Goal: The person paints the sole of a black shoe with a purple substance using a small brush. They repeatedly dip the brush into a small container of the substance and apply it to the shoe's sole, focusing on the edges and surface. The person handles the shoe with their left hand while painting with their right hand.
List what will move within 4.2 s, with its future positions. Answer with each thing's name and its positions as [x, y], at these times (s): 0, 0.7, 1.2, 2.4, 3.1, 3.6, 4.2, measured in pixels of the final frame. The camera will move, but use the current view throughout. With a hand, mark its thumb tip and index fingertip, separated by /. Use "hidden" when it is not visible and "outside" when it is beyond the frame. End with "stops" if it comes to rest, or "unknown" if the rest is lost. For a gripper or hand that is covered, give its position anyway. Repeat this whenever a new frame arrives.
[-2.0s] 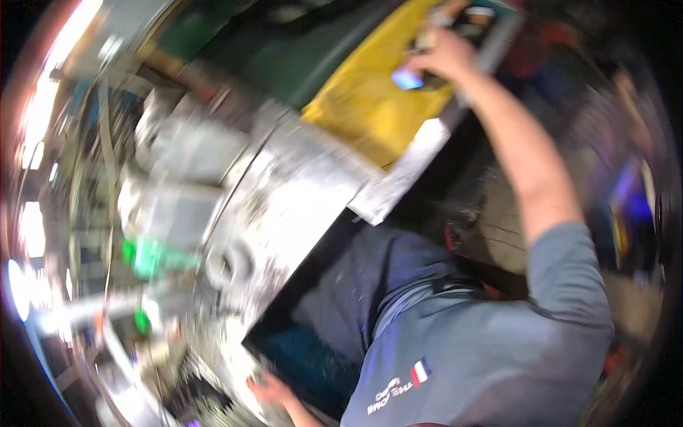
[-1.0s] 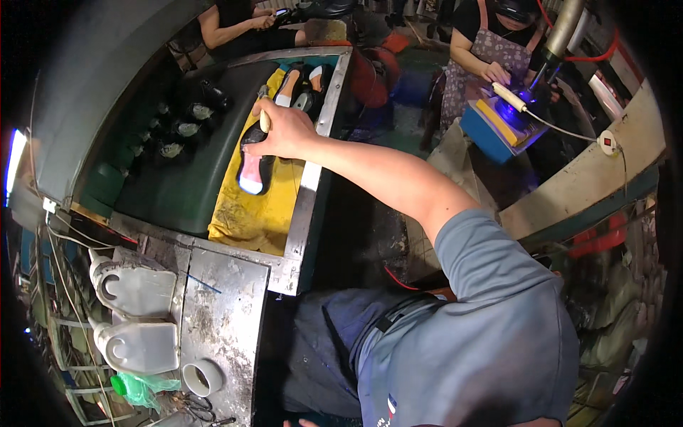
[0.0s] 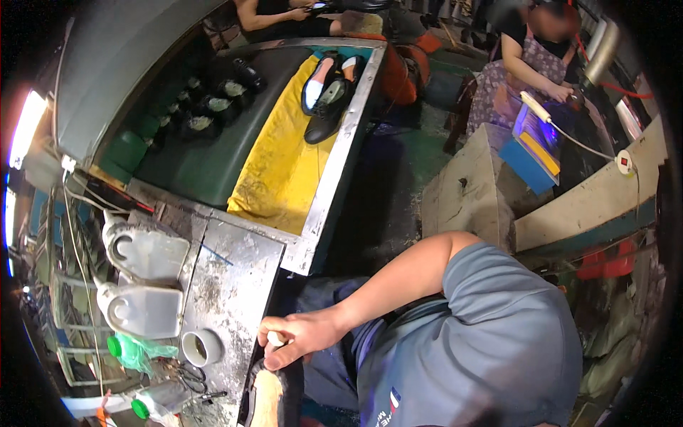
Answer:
small cream-handled brush: [275, 341] [199, 332] [288, 286] [228, 326] [188, 340] [176, 340] [197, 344]
black shoe with white and orange underside: [271, 393] hidden hidden hidden hidden outside outside
right hand: [268, 366]/[264, 345] [191, 346]/[199, 347] [282, 295]/[271, 292] [228, 343]/[214, 333] [193, 346]/[190, 341] [178, 355]/[174, 348] [200, 359]/[196, 353]

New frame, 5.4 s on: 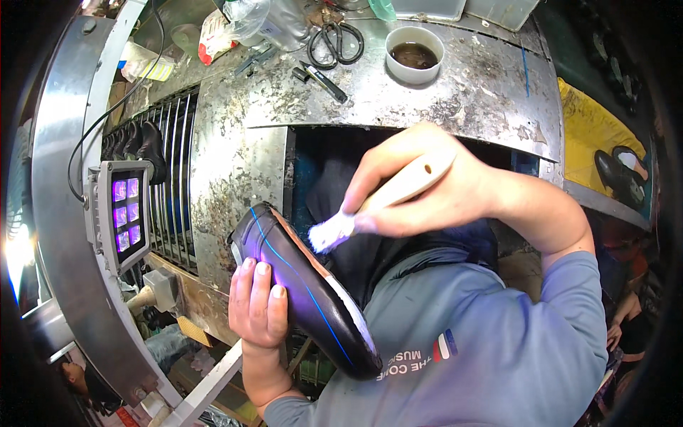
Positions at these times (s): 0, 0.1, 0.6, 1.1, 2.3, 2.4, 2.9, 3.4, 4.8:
small cream-handled brush: [382, 200] [367, 213] [366, 230] [408, 264] [417, 252] [406, 251] [383, 250] [383, 256] [428, 69]
black shoe with white and orange underside: [307, 290] [309, 291] [307, 290] [307, 282] [309, 268] [307, 269] [311, 273] [321, 279] [323, 273]
left hand: [281, 288]/[277, 286] [281, 289]/[280, 286] [283, 288]/[283, 286] [273, 272]/[273, 263] [343, 306]/[303, 261] [346, 311]/[305, 262] [336, 312]/[313, 265] [314, 294]/[324, 252] [294, 278]/[309, 251]
right hand: [367, 225]/[353, 208] [347, 245]/[337, 231] [342, 266]/[341, 257] [376, 297]/[380, 290] [352, 264]/[345, 261] [344, 263]/[336, 260] [344, 267]/[334, 259] [356, 270]/[349, 263] [405, 84]/[396, 69]

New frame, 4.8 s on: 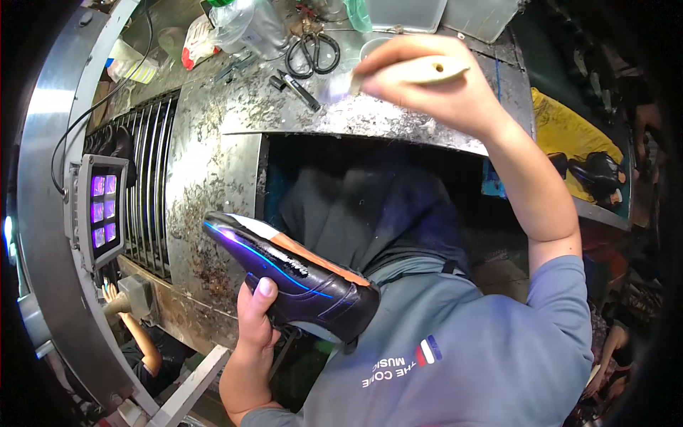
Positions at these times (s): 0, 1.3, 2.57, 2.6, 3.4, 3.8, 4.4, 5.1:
small cream-handled brush: [397, 76] [388, 288] [447, 289] [436, 257] [407, 42] [375, 174] [353, 258] [360, 264]
black shoe with white and orange underside: [293, 278] [290, 279] [294, 288] [296, 287] [293, 269] [293, 269] [279, 295] [283, 304]
left hand: [264, 282]/[279, 256] [252, 277]/[274, 254] [269, 267]/[312, 242] [269, 267]/[318, 243] [315, 260]/[341, 240] [312, 258]/[333, 243] [318, 263]/[317, 273] [334, 263]/[330, 282]
right hand: [374, 90]/[366, 76] [370, 298]/[372, 277] [379, 297]/[392, 275] [378, 262]/[386, 233] [393, 48]/[396, 39] [337, 188]/[325, 167] [329, 279]/[323, 262] [324, 297]/[313, 287]

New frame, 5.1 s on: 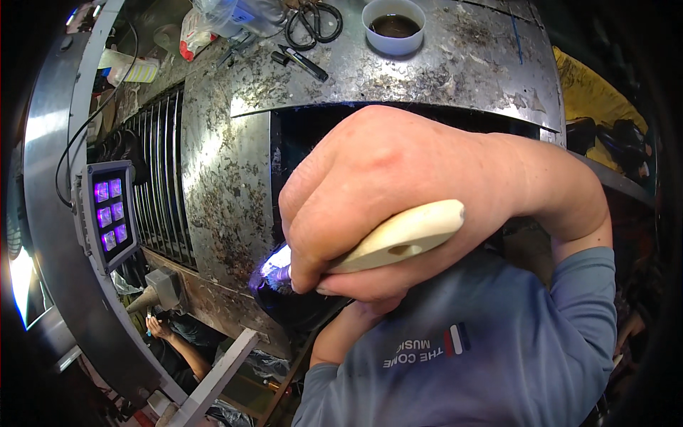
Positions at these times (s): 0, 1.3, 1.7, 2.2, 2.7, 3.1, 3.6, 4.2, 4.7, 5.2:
small cream-handled brush: [371, 248] [373, 219] [381, 187] [433, 129] [449, 122] [425, 110] [591, 103] [589, 118] [615, 162] [486, 32]
black shoe with white and orange underside: [296, 290] [308, 284] [322, 277] [253, 262] [159, 180] [158, 160] [154, 153] stops
black laced shoe with white and orange underside: hidden hidden hidden hidden hidden hidden hidden [587, 123] [571, 151] [361, 232]
left hand: [355, 240]/[350, 261] [352, 249]/[375, 249] [349, 265]/[374, 253] [223, 265]/[239, 239] [148, 180]/[136, 186] [151, 156]/[137, 163] [194, 205]/[173, 205] [329, 223]/[313, 205] [490, 226]/[458, 159] [360, 275]/[361, 221]
right hand: [330, 288]/[318, 277] [366, 257]/[342, 252] [378, 219]/[355, 214] [427, 150]/[413, 129] [444, 140]/[435, 121] [419, 127]/[409, 108] [576, 97]/[572, 82] [580, 130]/[585, 110] [560, 184]/[607, 140] [452, 38]/[456, 21]

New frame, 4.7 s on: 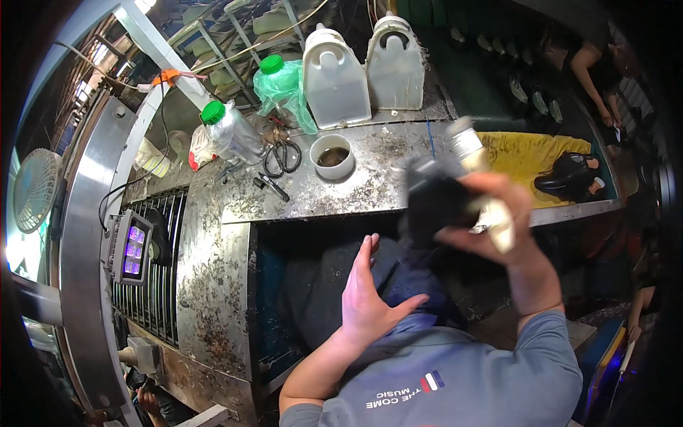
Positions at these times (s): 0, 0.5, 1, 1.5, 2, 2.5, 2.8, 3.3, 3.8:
small cream-handled brush: [486, 192] [370, 149] [335, 134] [341, 132] [339, 198] [314, 258] [325, 263] [347, 274] [344, 263]
black laced shoe with white and orange underside: [440, 205] [316, 312] [320, 336] [276, 333] [291, 329] [289, 332] [289, 330] [288, 322] [285, 320]
left hand: [416, 292]/[369, 241] [314, 344]/[316, 306] [315, 361]/[321, 319] [309, 334]/[276, 310] [269, 327]/[264, 317] [269, 336]/[269, 329] [267, 331]/[267, 323] [260, 319]/[258, 307] [279, 320]/[254, 296]
right hand: [445, 233]/[466, 180] [347, 161]/[354, 148] [331, 143]/[332, 138] [331, 140]/[333, 132] [333, 209]/[327, 201] [302, 280]/[298, 273] [311, 285]/[310, 283] [327, 294]/[322, 290] [309, 281]/[305, 274]

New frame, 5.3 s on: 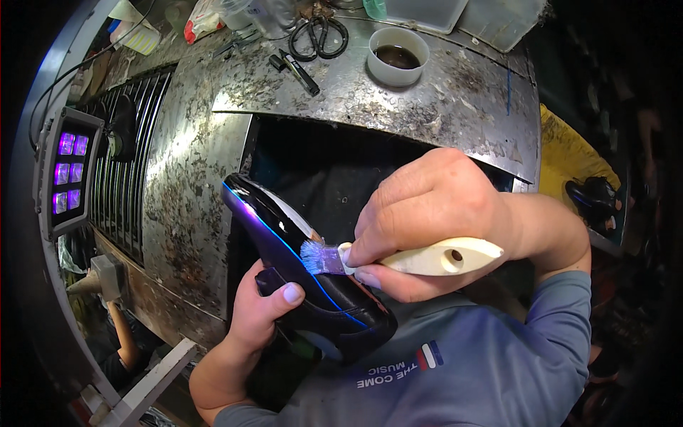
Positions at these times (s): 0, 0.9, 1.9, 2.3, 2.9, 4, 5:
small cream-handled brush: [403, 259] [430, 27] [392, 241] [407, 283] [422, 310] [443, 40] [413, 169]
black laced shoe with white and orange underside: [307, 269] [302, 272] [300, 265] [289, 269] [272, 262] [293, 259] [283, 265]
left hand: [299, 286]/[305, 253] [266, 269]/[286, 248] [281, 265]/[295, 243] [273, 267]/[284, 249] [242, 258]/[271, 240] [298, 252]/[343, 239] [306, 250]/[340, 236]
right hand: [370, 268]/[362, 259] [412, 33]/[413, 25] [355, 255]/[346, 243] [378, 287]/[379, 274] [418, 307]/[426, 272] [426, 48]/[426, 37] [369, 189]/[359, 166]

